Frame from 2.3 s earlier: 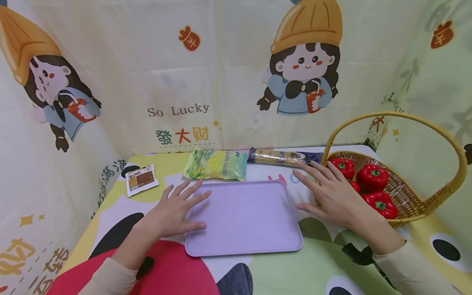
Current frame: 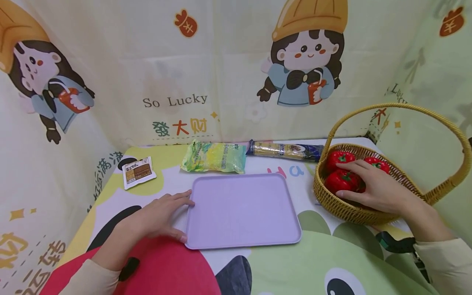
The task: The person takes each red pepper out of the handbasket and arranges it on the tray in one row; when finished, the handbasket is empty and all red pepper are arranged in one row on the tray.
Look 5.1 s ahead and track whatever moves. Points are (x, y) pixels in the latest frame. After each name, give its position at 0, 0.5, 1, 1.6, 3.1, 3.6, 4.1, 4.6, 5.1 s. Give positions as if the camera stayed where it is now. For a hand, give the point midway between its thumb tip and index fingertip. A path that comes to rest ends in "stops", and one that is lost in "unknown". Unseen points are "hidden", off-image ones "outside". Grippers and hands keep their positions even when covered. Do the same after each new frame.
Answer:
red bell pepper: (341, 183) (341, 183) (341, 183) (343, 181) (343, 183) (345, 175) (332, 170) (310, 170) (297, 170)
right hand: (340, 183) (340, 187) (338, 186) (335, 184) (345, 184) (346, 174) (331, 171) (312, 173) (298, 174)

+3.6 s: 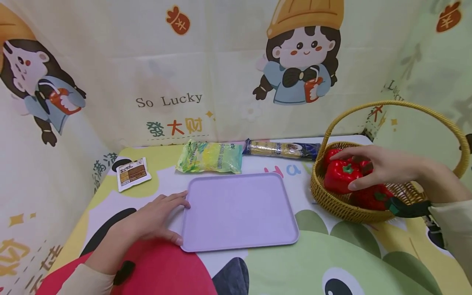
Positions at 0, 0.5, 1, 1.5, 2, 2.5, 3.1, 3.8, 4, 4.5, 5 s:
red bell pepper: (343, 176) (328, 172) (308, 173) (293, 174) (277, 173) (266, 175) (247, 179) (233, 182) (229, 184) (220, 184) (215, 185)
left hand: (186, 228) (186, 228) (186, 220) (187, 218) (186, 214) (186, 214) (186, 217) stops
right hand: (343, 174) (328, 171) (309, 173) (295, 174) (278, 173) (266, 175) (245, 177) (232, 180) (227, 181) (216, 183) (209, 185)

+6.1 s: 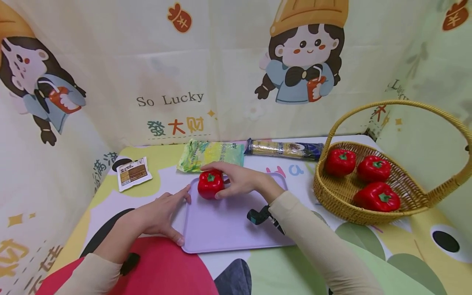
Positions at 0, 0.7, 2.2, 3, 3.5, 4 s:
right hand: (208, 184) (209, 183) (257, 170) (281, 168) (304, 168) (325, 172)

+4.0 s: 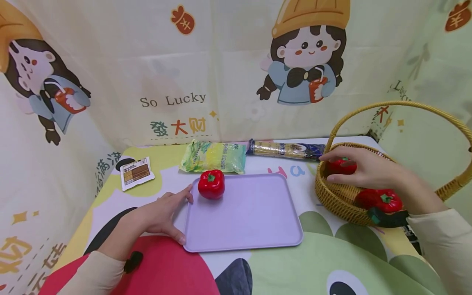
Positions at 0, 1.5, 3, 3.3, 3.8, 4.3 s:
red bell pepper: (380, 201) (380, 201) (371, 195) (370, 195) (369, 188) (366, 181)
right hand: (326, 172) (371, 188) (366, 196) (367, 199) (368, 189) (366, 180)

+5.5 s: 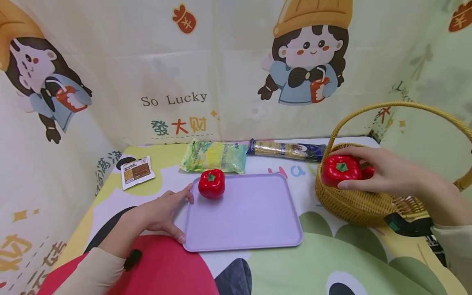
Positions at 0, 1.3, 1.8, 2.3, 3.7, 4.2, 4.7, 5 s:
red bell pepper: (341, 171) (292, 176) (283, 174) (273, 173) (243, 176) (239, 182) (237, 183) (236, 184)
right hand: (338, 173) (290, 178) (280, 176) (269, 174) (239, 176) (235, 182) stops

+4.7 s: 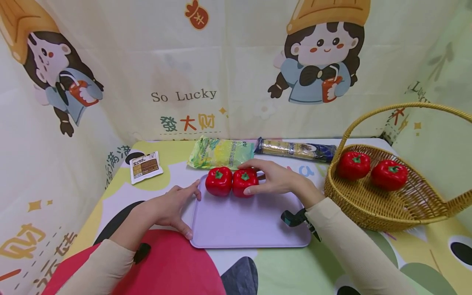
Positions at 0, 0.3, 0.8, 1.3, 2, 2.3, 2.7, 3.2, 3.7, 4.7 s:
right hand: (241, 181) (241, 183) (241, 184) (247, 181) (265, 173) (273, 169) (286, 165) (301, 161) (316, 161) (342, 161)

